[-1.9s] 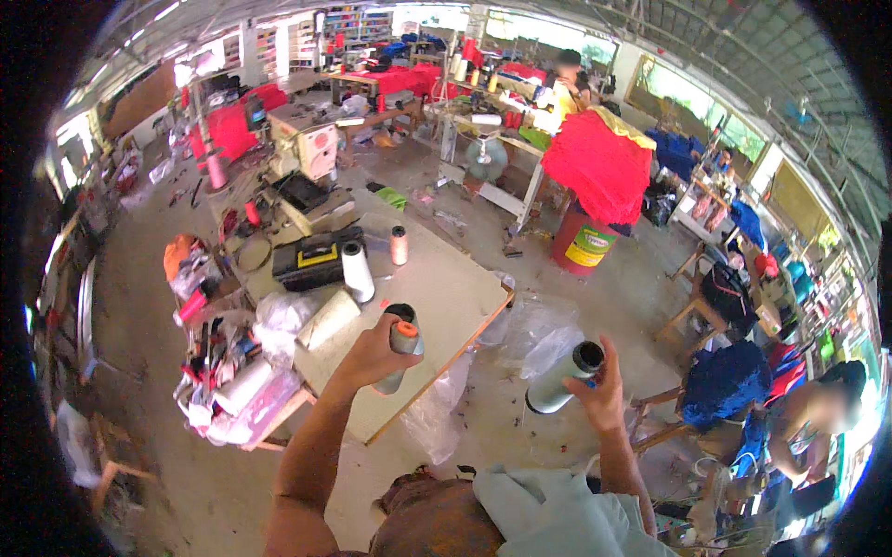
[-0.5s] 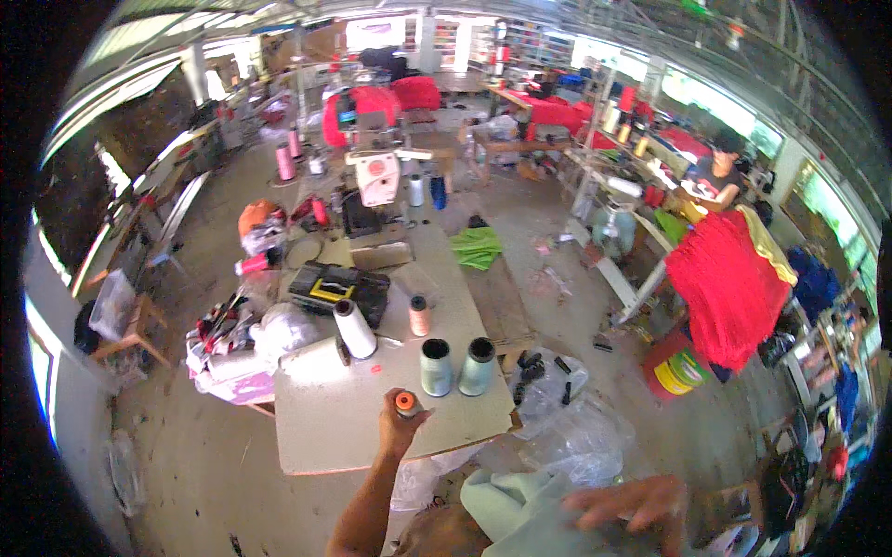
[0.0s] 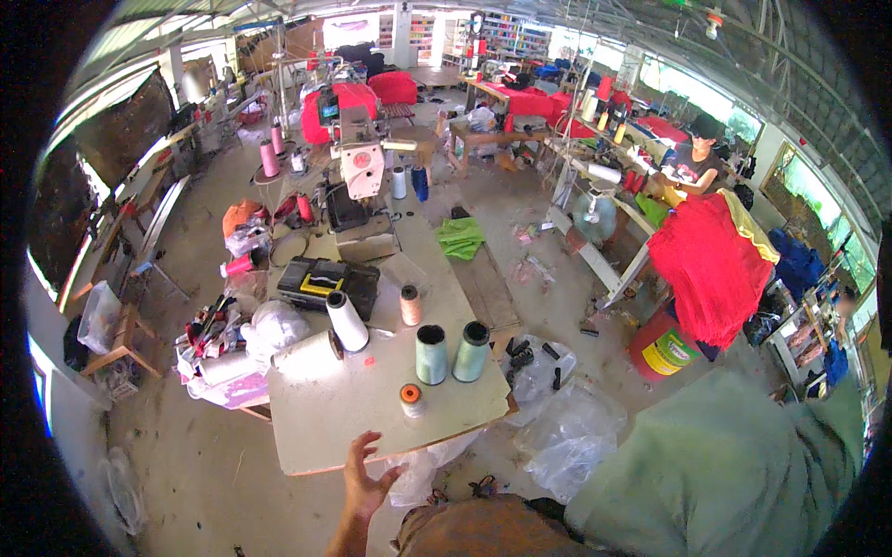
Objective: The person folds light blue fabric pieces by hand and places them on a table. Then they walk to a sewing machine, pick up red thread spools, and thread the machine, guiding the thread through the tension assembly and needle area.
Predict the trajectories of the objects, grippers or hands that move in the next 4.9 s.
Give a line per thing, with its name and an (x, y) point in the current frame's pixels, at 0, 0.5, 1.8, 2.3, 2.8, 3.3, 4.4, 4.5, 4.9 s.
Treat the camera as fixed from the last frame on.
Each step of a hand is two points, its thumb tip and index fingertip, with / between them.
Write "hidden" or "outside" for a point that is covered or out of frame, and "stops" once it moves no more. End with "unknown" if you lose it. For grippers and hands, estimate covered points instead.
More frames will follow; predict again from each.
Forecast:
light blue fabric piece: (711, 480) (635, 464) (740, 217) (721, 239) hidden hidden hidden hidden hidden
left hand: (405, 470)/(374, 435) (608, 439)/(616, 396) (488, 453)/(477, 444) (473, 532)/(459, 526) outside outside unknown
right hand: (637, 533)/(607, 516) (619, 509)/(603, 470) (774, 167)/(794, 174) (583, 409)/(580, 404) (458, 497)/(444, 490) outside unknown

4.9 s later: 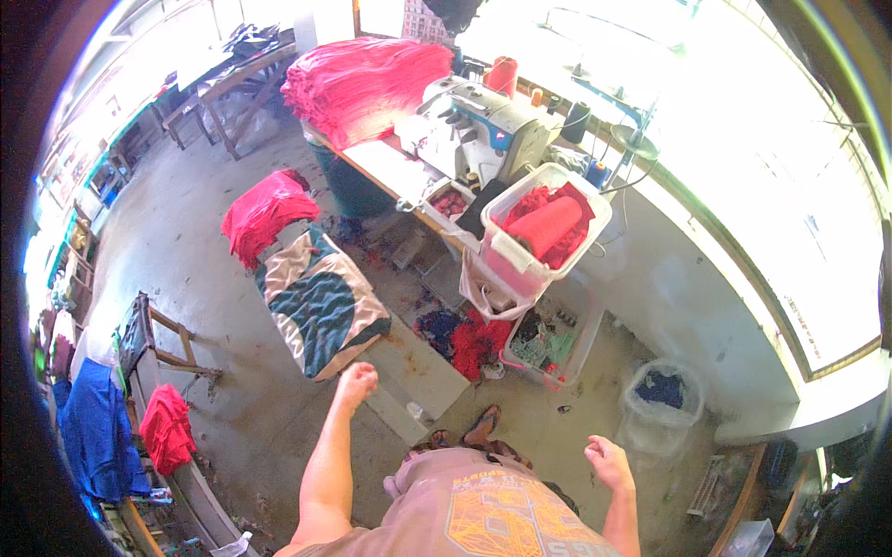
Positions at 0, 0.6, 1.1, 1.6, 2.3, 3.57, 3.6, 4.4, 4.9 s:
large red thread cone: (545, 224) (545, 224) (545, 224) (553, 245) (544, 225) (641, 75) (641, 74) (645, 72) (689, 75)
left hand: (375, 375)/(373, 370) (413, 370)/(409, 364) (421, 271)/(420, 265) (387, 276)/(387, 277) (369, 258)/(369, 259) (636, 106)/(631, 93) (640, 108)/(634, 95) (596, 72)/(593, 77) (622, 169)/(618, 171)
right hand: (588, 452)/(591, 440) (627, 260)/(623, 252) (581, 204)/(582, 198) (578, 215)/(589, 216) (563, 207)/(577, 206) (683, 72)/(700, 74) (682, 71)/(698, 74) (673, 59)/(692, 61) (722, 58)/(751, 70)

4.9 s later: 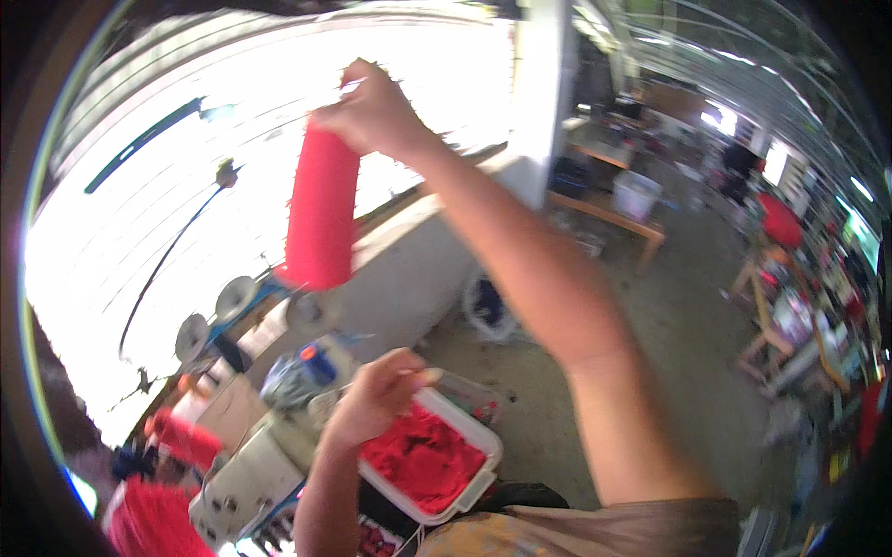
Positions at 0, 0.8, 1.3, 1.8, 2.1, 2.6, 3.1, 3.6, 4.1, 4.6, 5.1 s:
large red thread cone: (322, 205) (270, 258) (290, 282) stops
left hand: (425, 377)/(424, 381) (364, 437)/(369, 441) (365, 453)/(370, 456) (361, 467)/(364, 467) (360, 471)/(363, 472) (367, 469)/(367, 469) (371, 463)/(371, 465) (383, 460)/(383, 465) (380, 466)/(379, 469) (395, 463)/(391, 465) (417, 443)/(408, 445)
right hand: (309, 121)/(341, 90) (257, 215)/(270, 193) (278, 249)/(284, 225) (242, 124)/(246, 128) (223, 132)/(221, 139) (224, 146)/(223, 152) (238, 131)/(239, 133) (199, 155)/(202, 149) (214, 54)/(219, 54) (388, 154)/(376, 154) (365, 365)/(350, 365)

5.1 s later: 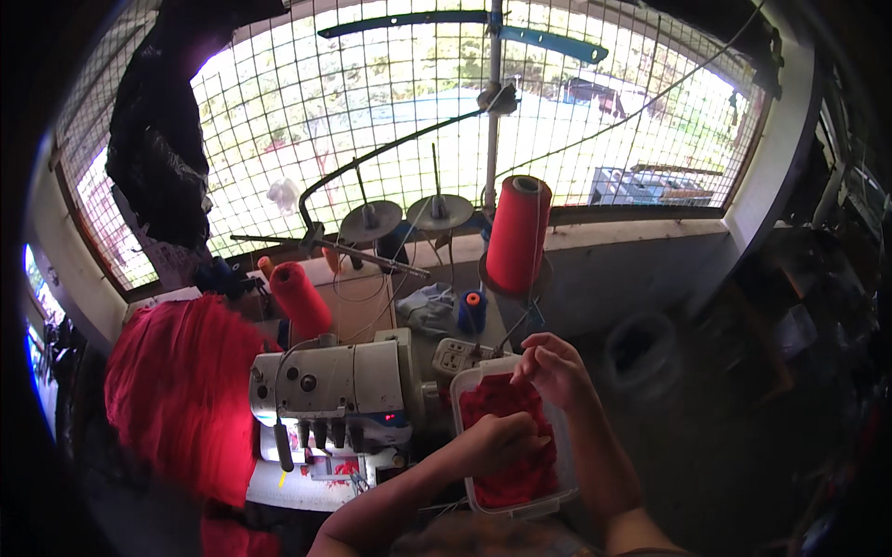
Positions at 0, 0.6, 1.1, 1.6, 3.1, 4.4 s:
left hand: (538, 445)/(528, 441) (485, 351)/(485, 341) (512, 176)/(490, 161) (527, 318)/(534, 316) (555, 222)/(551, 232) (553, 211)/(552, 210)
right hand: (542, 351)/(527, 341) (541, 385)/(532, 393) (531, 404)/(521, 413) (608, 314)/(586, 320) (582, 235)/(569, 243) (577, 184)/(569, 189)

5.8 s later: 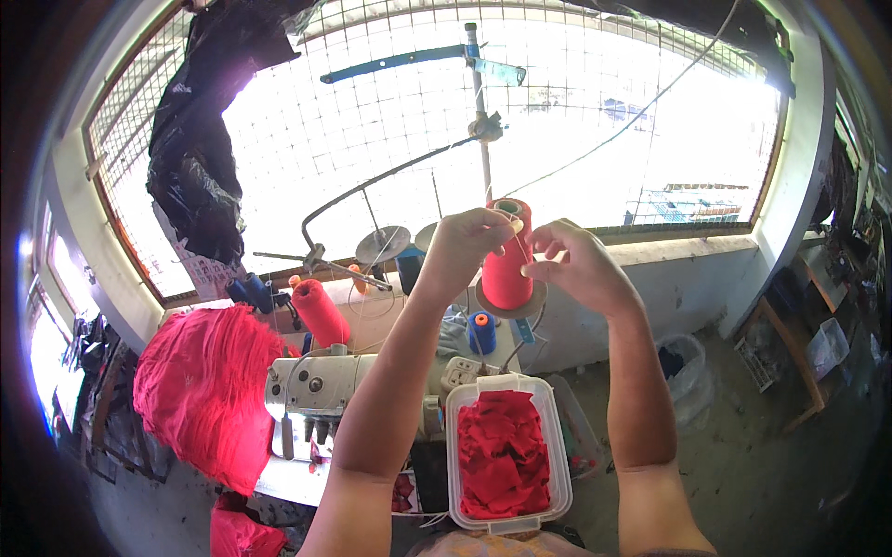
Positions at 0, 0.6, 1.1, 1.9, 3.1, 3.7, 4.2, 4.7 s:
large red thread cone: (321, 313) (321, 313) (321, 313) (314, 311) (281, 269) (355, 222) (364, 161) (358, 161)
left hand: (511, 228)/(512, 227) (504, 250)/(485, 228) (269, 330)/(267, 327) (327, 318)/(319, 297) (273, 268)/(272, 258) (338, 224)/(340, 214) (343, 155)/(345, 151) (340, 153)/(341, 148)
right hand: (526, 262)/(534, 250) (573, 274)/(571, 275) (634, 354)/(635, 349) (551, 416)/(561, 404) (423, 247)/(419, 250) (451, 247)/(448, 252) (457, 220)/(455, 224) (446, 197)/(437, 200)

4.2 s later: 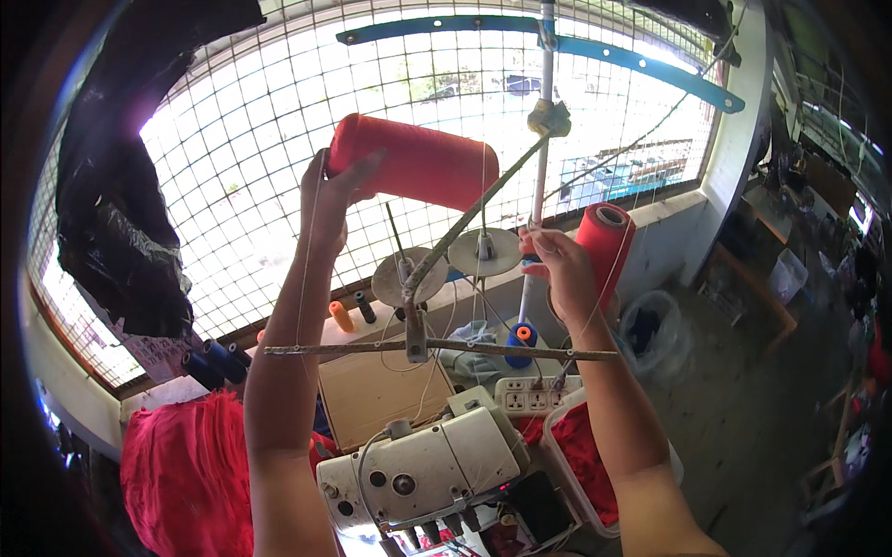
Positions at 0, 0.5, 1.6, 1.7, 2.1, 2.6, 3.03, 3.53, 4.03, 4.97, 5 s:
large red thread cone: (414, 163) (407, 163) (462, 174) (469, 180) (475, 188) (478, 199) stops
left hand: (373, 155)/(361, 152) (373, 152)/(356, 146) (452, 174)/(435, 136) (465, 180)/(448, 145) (478, 173)/(461, 145) (468, 202)/(463, 190) (523, 274)/(530, 251) (462, 278)/(470, 281) (460, 281)/(466, 287) (495, 258)/(499, 231) (499, 253)/(504, 220)
right hand: (539, 232)/(526, 237) (527, 206)/(506, 210) (536, 202)/(526, 208) (528, 209)/(519, 214) (526, 217)/(518, 225) (554, 226)/(540, 235) (499, 289)/(495, 291) (518, 240)/(519, 231) (501, 275)/(498, 282) (562, 231)/(549, 244) (565, 232)/(552, 246)

